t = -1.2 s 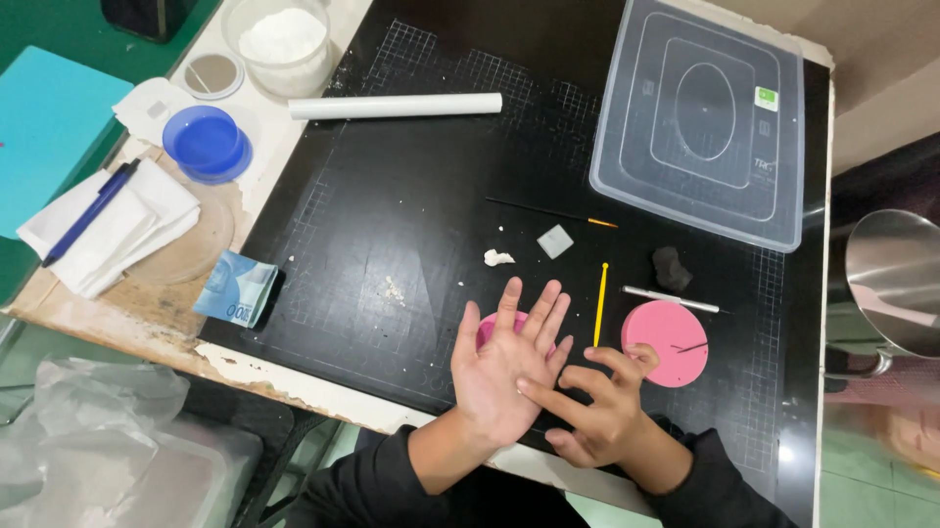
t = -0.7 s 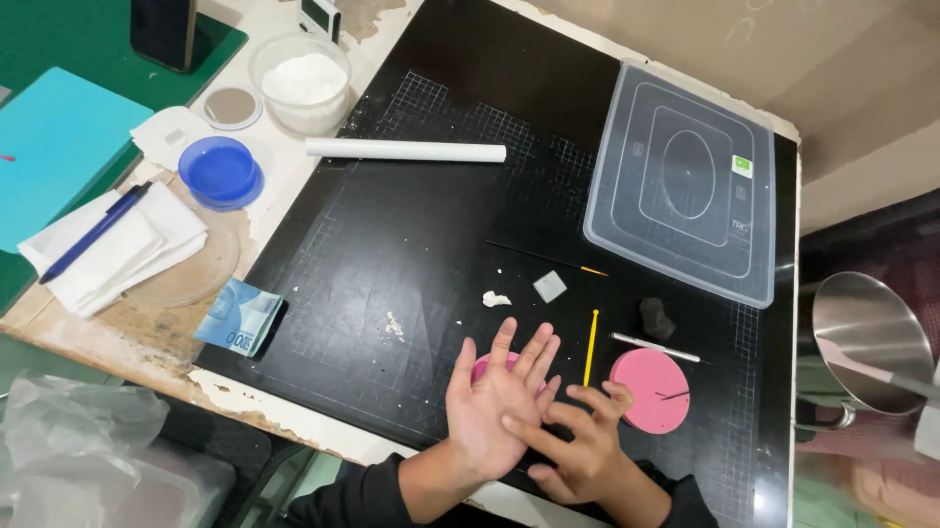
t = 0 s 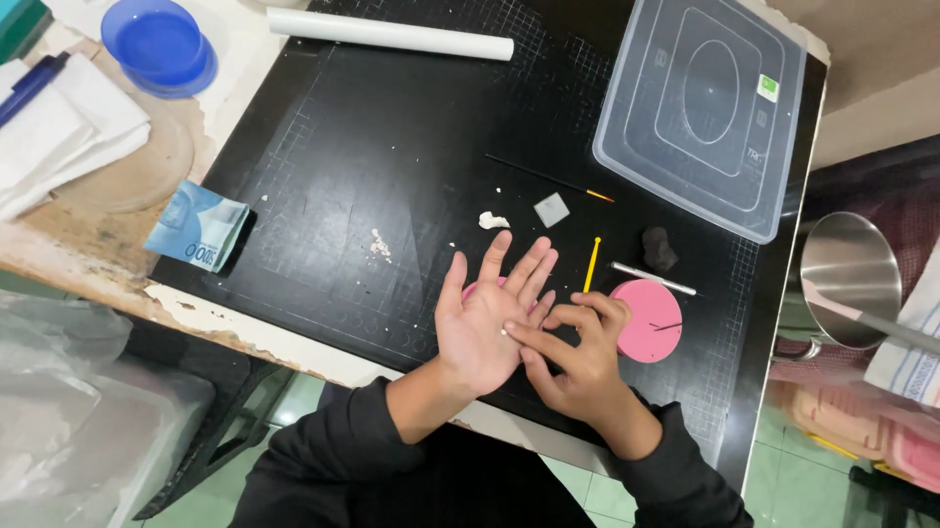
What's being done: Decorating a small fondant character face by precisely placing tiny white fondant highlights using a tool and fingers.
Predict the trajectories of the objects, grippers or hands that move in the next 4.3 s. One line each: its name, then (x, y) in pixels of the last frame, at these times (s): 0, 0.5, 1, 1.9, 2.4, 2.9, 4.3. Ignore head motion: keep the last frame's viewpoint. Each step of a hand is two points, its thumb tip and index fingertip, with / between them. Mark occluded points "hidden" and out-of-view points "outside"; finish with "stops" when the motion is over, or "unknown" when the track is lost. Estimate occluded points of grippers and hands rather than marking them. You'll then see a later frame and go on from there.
left hand: (452, 254)/(510, 235) (455, 256)/(507, 237) (347, 277)/(384, 239) (333, 329)/(360, 288) (332, 331)/(359, 289) (332, 336)/(358, 293) (503, 364)/(504, 362)
right hand: (526, 349)/(513, 329) (503, 339)/(500, 328) (517, 333)/(519, 324) (523, 352)/(496, 334) (526, 350)/(501, 331) (502, 333)/(509, 335) (504, 364)/(502, 363)

